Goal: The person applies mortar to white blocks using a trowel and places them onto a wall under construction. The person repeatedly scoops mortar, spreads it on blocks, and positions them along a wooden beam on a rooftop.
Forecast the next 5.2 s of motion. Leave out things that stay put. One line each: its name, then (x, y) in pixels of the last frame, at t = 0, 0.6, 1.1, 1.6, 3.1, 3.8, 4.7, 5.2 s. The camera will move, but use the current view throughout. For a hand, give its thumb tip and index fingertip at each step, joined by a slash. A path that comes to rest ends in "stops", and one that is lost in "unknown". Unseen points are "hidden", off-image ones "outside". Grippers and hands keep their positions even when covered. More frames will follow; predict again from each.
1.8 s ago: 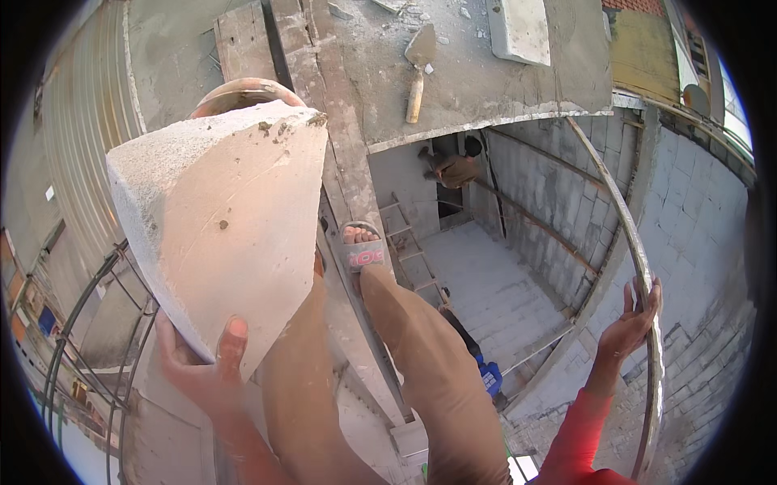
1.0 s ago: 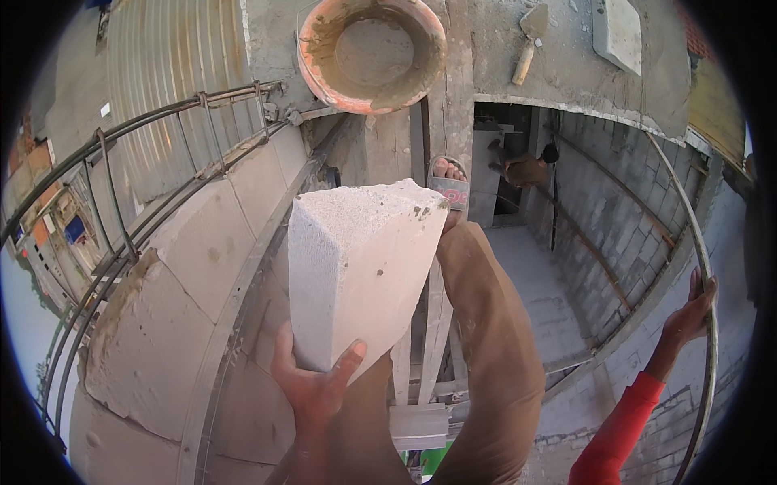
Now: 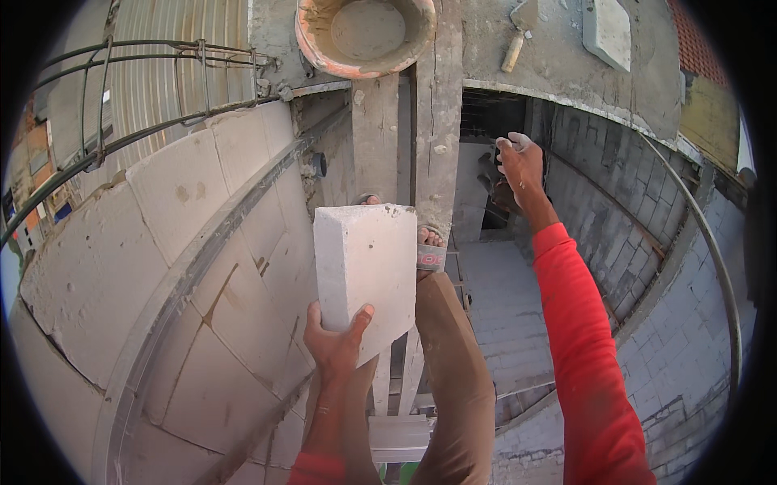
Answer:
white concrete block: (367, 276) (351, 259) (321, 269) (315, 265) (330, 317) (334, 337) (370, 278) (355, 277)
orange mortar bucket: (365, 27) (369, 42) (385, 160) (378, 158) stops
trowel with wooden handle: (520, 32) (520, 32) (520, 32) (523, 31) (450, 215) (386, 190) (383, 336) (397, 286)
left hand: (370, 309)/(341, 300) (357, 291)/(332, 291) (327, 287)/(305, 291) (311, 288)/(300, 294) (336, 354)/(311, 343) (338, 373)/(315, 359) (330, 310)/(354, 286) (323, 304)/(351, 281)
right hand: (501, 138)/(511, 136) (437, 56)/(411, 59) (452, 191)/(432, 194) (511, 61)/(520, 70) (476, 244)/(493, 231) (418, 200)/(437, 192) (477, 364)/(465, 316) (473, 325)/(469, 282)

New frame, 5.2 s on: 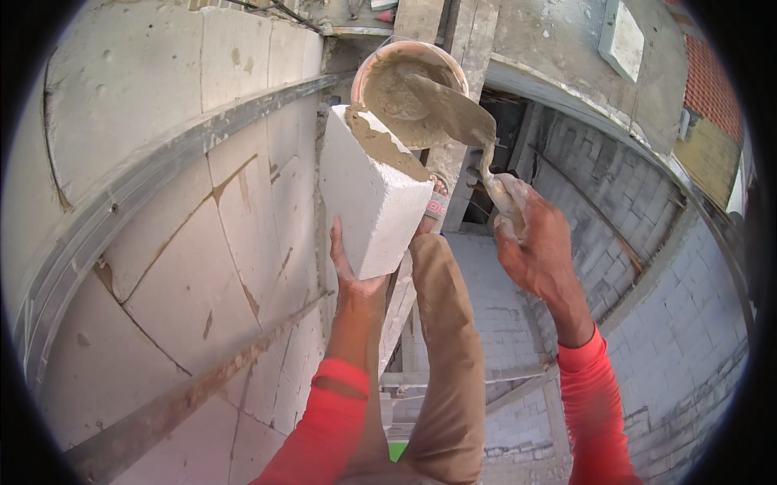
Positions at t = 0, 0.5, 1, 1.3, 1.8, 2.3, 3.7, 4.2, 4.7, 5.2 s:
white concrete block: (371, 194) (357, 215) (393, 203) (405, 192) (394, 189) (384, 196) (355, 220) (399, 180) (389, 179) (356, 197)
trowel with wooden handle: (471, 131) (416, 117) (441, 123) (473, 173) (471, 168) (434, 125) (420, 115) (479, 148) (483, 126) (437, 114)
left hand: (334, 218)/(365, 199) (319, 242)/(344, 225) (345, 224)/(378, 208) (364, 212)/(395, 196) (352, 209)/(391, 190) (336, 216)/(362, 203) (355, 265)/(328, 248) (394, 234)/(351, 206) (392, 230)/(347, 210) (362, 243)/(323, 236)
right hand: (503, 229)/(501, 187) (441, 130)/(451, 123) (497, 181)/(496, 161) (533, 271)/(520, 219) (526, 258)/(517, 209) (535, 168)/(522, 148) (460, 138)/(460, 128) (509, 204)/(513, 174) (497, 194)/(506, 160) (455, 154)/(470, 139)

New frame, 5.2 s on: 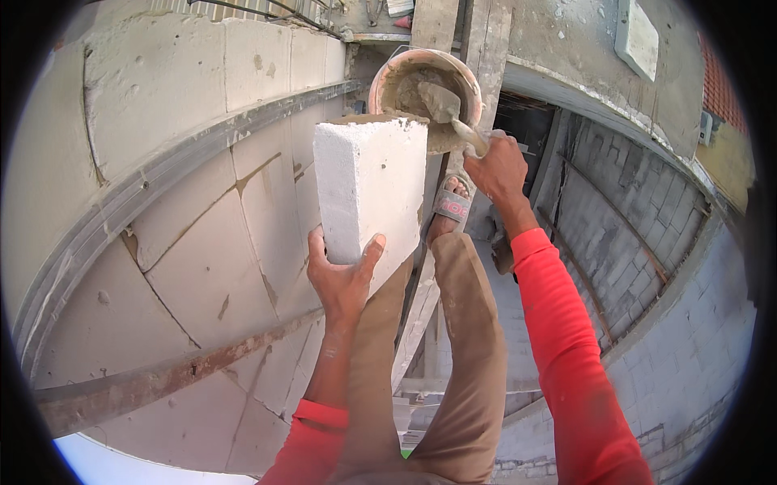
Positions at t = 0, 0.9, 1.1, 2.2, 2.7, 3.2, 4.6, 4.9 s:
white concrete block: (373, 194) (387, 283) (395, 320) (307, 431) outside outside hidden hidden
left hand: (377, 237)/(340, 230) (388, 365)/(328, 313) (389, 387)/(318, 332) (320, 475)/(269, 432) outside/(259, 467) unknown

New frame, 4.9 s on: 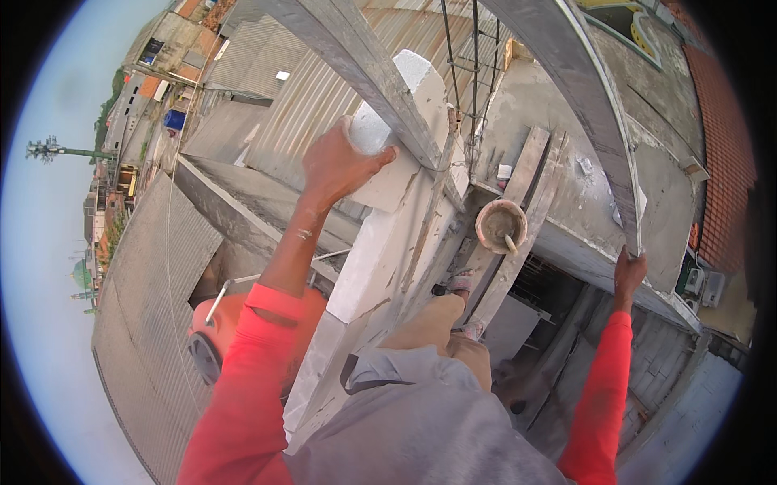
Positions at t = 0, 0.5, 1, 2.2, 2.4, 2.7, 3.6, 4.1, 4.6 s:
left hand: (395, 156)/(351, 132) (392, 162)/(350, 130) (397, 165)/(352, 131) (365, 181)/(343, 153) (365, 178)/(346, 152) (366, 176)/(341, 154) (392, 165)/(348, 129) (374, 237)/(374, 233) (435, 211)/(425, 196)
right hand: (626, 245)/(634, 244) (626, 247)/(635, 244) (627, 248)/(637, 248) (619, 262)/(632, 251) (619, 262)/(631, 252) (621, 256)/(633, 247) (596, 257)/(604, 260) (459, 179)/(459, 178) (454, 178)/(453, 175)

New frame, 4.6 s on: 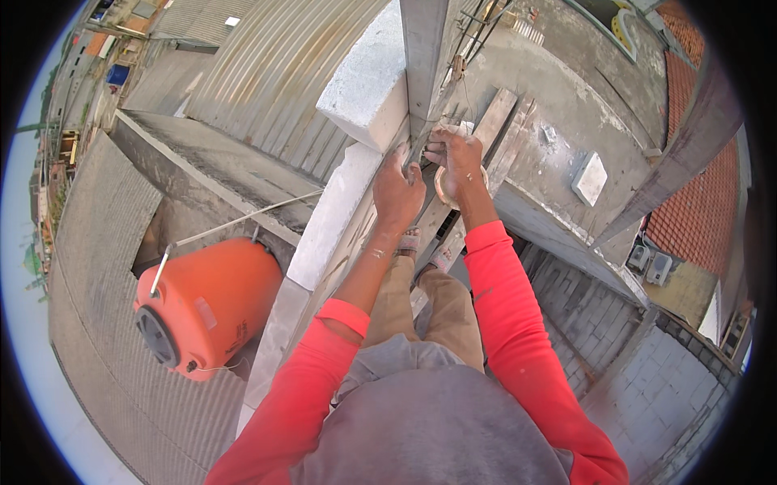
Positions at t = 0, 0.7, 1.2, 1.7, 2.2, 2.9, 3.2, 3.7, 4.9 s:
thin tie wire: (422, 143) (420, 160) (414, 162) (418, 159) (453, 121) (465, 115) (453, 127) (447, 134) hidden
left hand: (413, 165)/(402, 147) (412, 150)/(409, 141) (408, 152)/(406, 149) (410, 162)/(405, 159) (464, 195)/(455, 174) (464, 119)/(471, 123) (474, 130)/(472, 136) (432, 207)/(432, 206) (372, 189)/(366, 187)
right hand: (438, 130)/(434, 127) (426, 155)/(417, 153) (413, 153)/(404, 154) (432, 137)/(424, 139) (456, 118)/(450, 122) (474, 110)/(480, 116) (462, 126)/(474, 123) (450, 137)/(444, 140) (467, 55)/(461, 48)

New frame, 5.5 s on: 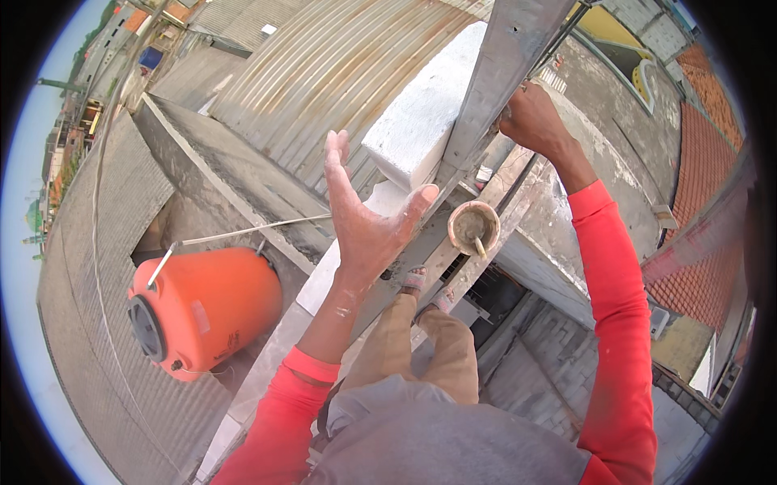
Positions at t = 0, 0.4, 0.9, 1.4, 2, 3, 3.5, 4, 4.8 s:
thin tie wire: hidden hidden hidden hidden hidden (560, 126) (555, 165) (445, 194) (483, 94)
left hand: (425, 184)/(359, 145) (426, 157)/(381, 115) (418, 175)/(357, 131) (390, 202)/(386, 203) (389, 193)/(385, 195) (387, 189)/(392, 191) (381, 201)/(385, 205) (432, 191)/(428, 189) (422, 107)/(407, 99)
right hand: (504, 113)/(504, 105) (526, 85)/(520, 73) (540, 81)/(527, 65) (539, 84)/(534, 67) (540, 92)/(534, 75) (562, 154)/(562, 142) (553, 173)/(556, 190) (470, 198)/(451, 188) (512, 92)/(495, 101)

